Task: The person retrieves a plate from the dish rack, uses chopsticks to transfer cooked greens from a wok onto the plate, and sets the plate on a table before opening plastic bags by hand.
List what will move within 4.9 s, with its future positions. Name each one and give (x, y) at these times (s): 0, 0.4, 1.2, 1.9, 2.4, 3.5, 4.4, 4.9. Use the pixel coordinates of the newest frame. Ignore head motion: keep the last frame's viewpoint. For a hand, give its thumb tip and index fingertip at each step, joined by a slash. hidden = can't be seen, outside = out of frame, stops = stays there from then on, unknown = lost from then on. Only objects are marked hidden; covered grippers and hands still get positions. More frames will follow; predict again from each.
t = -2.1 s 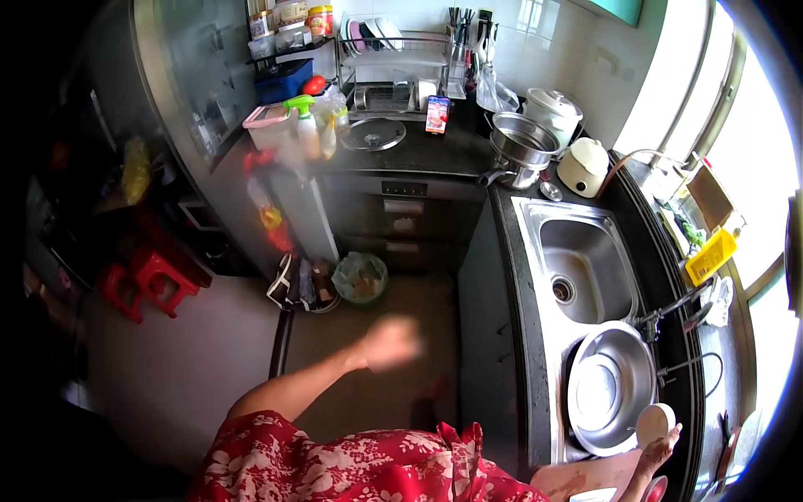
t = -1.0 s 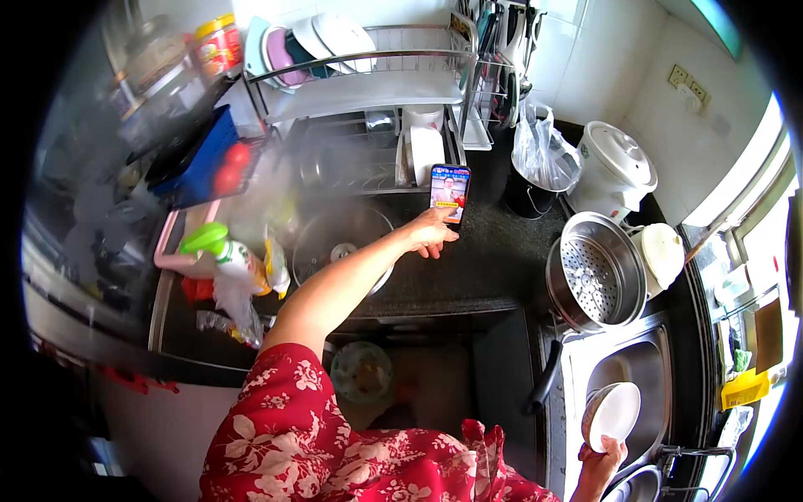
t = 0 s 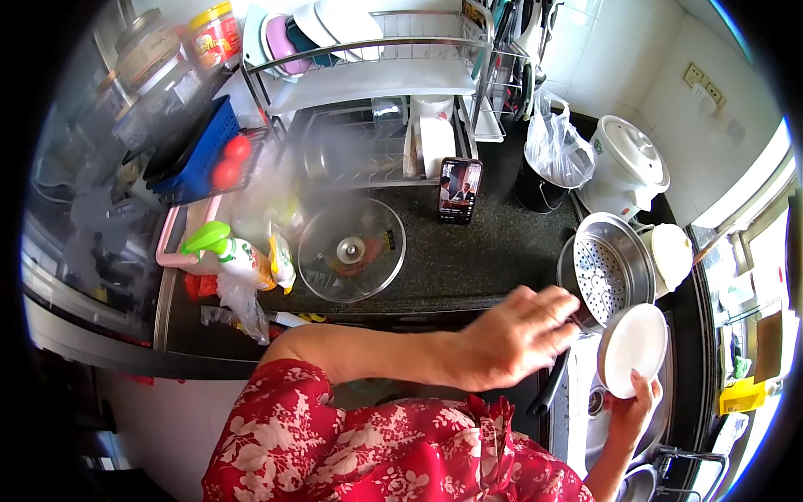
small white bowl: (632, 350) (614, 333) (546, 284) (354, 141) (376, 147) stops
white plate with red flowers: (319, 30) (319, 30) (319, 30) (319, 30) (319, 30) (327, 29) (346, 26) (333, 26)
left hand: (542, 360)/(572, 323) (557, 359)/(587, 332) (502, 311)/(511, 294) (338, 146)/(348, 156) (363, 144)/(373, 159) (333, 2)/outside outside outside
right hand: (639, 376)/(634, 361) (628, 359)/(621, 343) (647, 380)/(656, 373) (566, 410)/(576, 408) (558, 421)/(575, 409) (552, 419)/(575, 407) stops

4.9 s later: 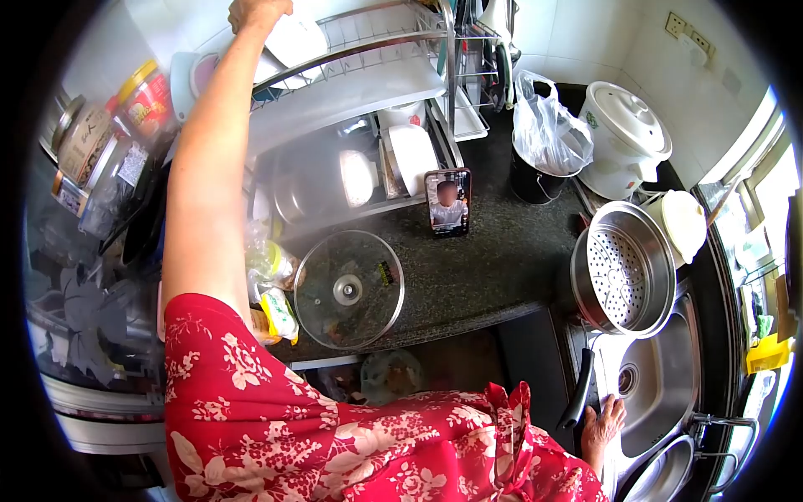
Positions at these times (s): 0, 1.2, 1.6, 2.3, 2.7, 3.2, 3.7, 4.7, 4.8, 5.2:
white plate with red flowers: (272, 54) (622, 424) (624, 500) outside outside outside outside outside stops
left hand: (278, 5)/outside outside outside outside outside outside outside unknown
right hand: (590, 413)/(615, 396) (666, 499)/(648, 479) outside outside outside unknown

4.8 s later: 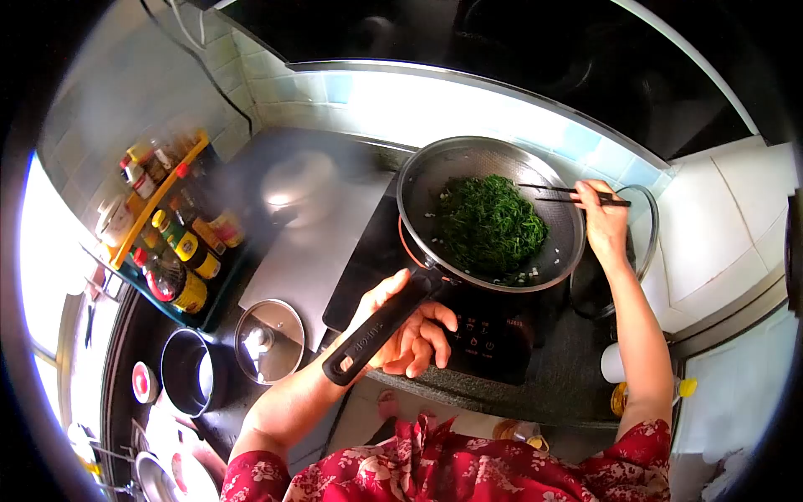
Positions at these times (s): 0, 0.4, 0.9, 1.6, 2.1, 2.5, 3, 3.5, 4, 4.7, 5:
steel wok with black handle: (491, 213) (463, 193) (464, 200) (331, 307) (132, 496) hidden hidden hidden hidden hidden hidden
pair of dark chopsticks: (575, 196) (537, 183) (509, 188) (489, 268) (234, 422) (139, 491) (159, 496) (159, 473) (160, 463) (164, 461) (173, 474)
cooked leafy greens: (491, 225) (485, 224) (481, 240) (422, 249) (181, 398) outside outside outside stops
left hand: (398, 268)/(460, 322) (409, 304)/(440, 314) (416, 334)/(442, 326) (354, 467)/(378, 426) outside unknown
right hand: (579, 184)/(576, 184) (523, 175)/(518, 177) (508, 172)/(503, 179) (508, 242)/(492, 243) (228, 403)/(224, 404) (130, 485)/(129, 483) (155, 495)/(156, 495) (152, 468)/(153, 469) (150, 455)/(154, 460) (152, 450)/(155, 454) (162, 464)/(166, 468)

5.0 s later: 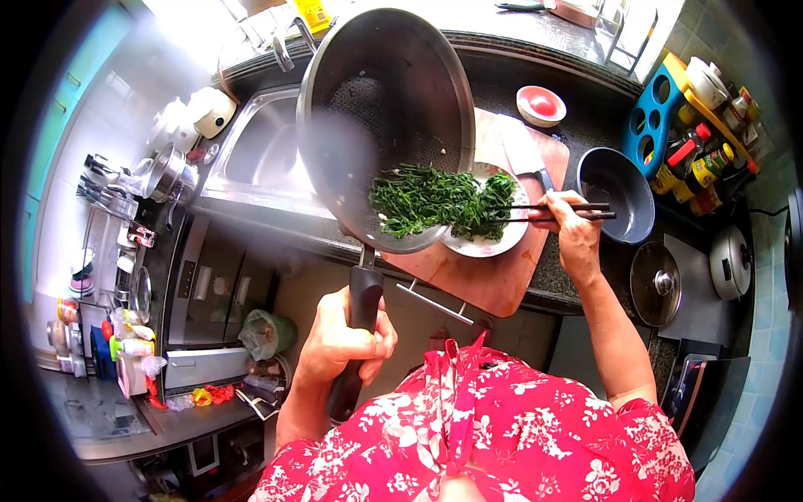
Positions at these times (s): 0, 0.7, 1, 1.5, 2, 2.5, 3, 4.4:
steel wok with black handle: (386, 132) (398, 126) (397, 129) (381, 130) (389, 129) (365, 129) (368, 126) (366, 136)
pair of dark chopsticks: (547, 213) (491, 196) (515, 203) (550, 218) (504, 190) (562, 190) (532, 172) (535, 191)
cooked leafy greens: (443, 203) (446, 199) (466, 199) (477, 202) (479, 210) (490, 208) (490, 208) (497, 213)
left hand: (385, 345)/(381, 311) (394, 338)/(393, 303) (389, 343)/(384, 316) (373, 351)/(370, 314) (378, 364)/(372, 326) (364, 357)/(357, 321) (364, 362)/(359, 322) (367, 369)/(367, 326)
right hand: (557, 195)/(550, 199) (506, 184)/(494, 181) (536, 196)/(527, 194) (562, 207)/(555, 206) (517, 182)/(510, 181) (584, 183)/(577, 181) (540, 158)/(535, 160) (541, 181)/(536, 181)

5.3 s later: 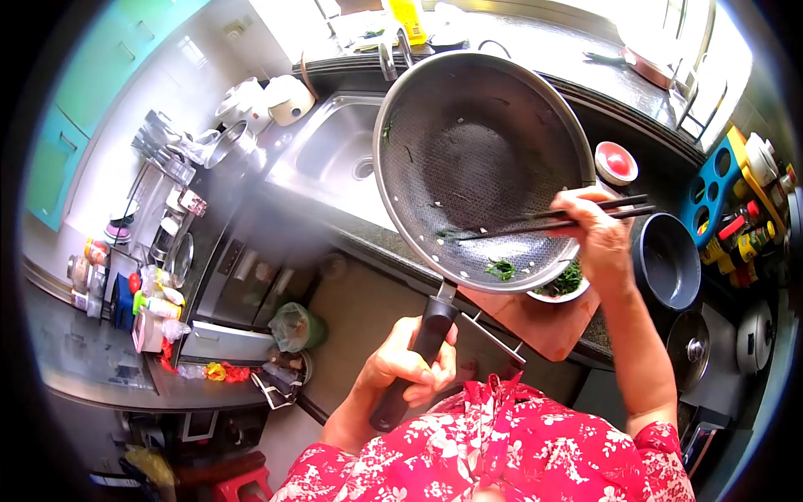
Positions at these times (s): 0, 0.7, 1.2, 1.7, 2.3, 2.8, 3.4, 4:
steel wok with black handle: (483, 171) (486, 172) (491, 176) (489, 175) (494, 178) (495, 182) stops
pair of dark chopsticks: (547, 221) (548, 173) (568, 173) (570, 159) (570, 151) (568, 161) (552, 155) (555, 176)
left hand: (432, 376)/(456, 339) (436, 388)/(457, 352) (441, 395)/(462, 359) (442, 395)/(462, 359) (448, 404)/(465, 366) (451, 408)/(470, 370) (457, 412)/(472, 374) (458, 411)/(475, 371)
right hand: (578, 196)/(570, 197) (590, 149)/(575, 153) (580, 134)/(570, 152) (578, 123)/(570, 142) (574, 121)/(566, 134) (577, 129)/(568, 147) (587, 124)/(571, 141) (584, 142)/(573, 151)

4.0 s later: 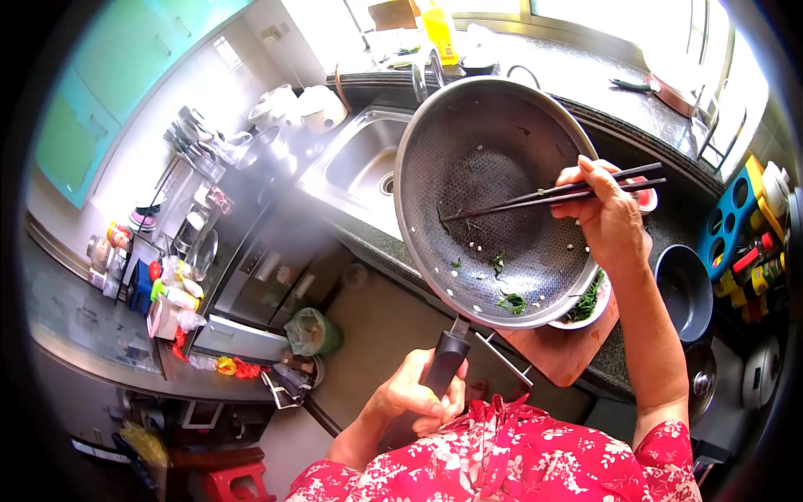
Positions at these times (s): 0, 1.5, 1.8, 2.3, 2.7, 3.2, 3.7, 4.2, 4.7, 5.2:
steel wok with black handle: (498, 202) (503, 207) (501, 208) (504, 208) (512, 209) (515, 208) (517, 210) (517, 212) (516, 217) (516, 221)
pair of dark chopsticks: (552, 196) (583, 241) (595, 266) (598, 259) (602, 265) (589, 268) (575, 280) (571, 294) (597, 299) (616, 293)
left hand: (440, 411)/(463, 377) (452, 411)/(470, 377) (448, 411)/(470, 375) (455, 410)/(474, 373) (461, 413)/(479, 375) (460, 414)/(477, 378) (463, 416)/(481, 379) (465, 419)/(482, 383) (465, 423)/(482, 385) (467, 432)/(480, 393)
right hand: (582, 163)/(570, 172) (576, 228)/(573, 230) (599, 240)/(596, 248) (602, 239)/(593, 244) (614, 248)/(604, 256) (622, 244)/(605, 255) (610, 263)/(593, 271) (585, 286)/(582, 289) (594, 284)/(595, 290) (614, 276)/(612, 280)

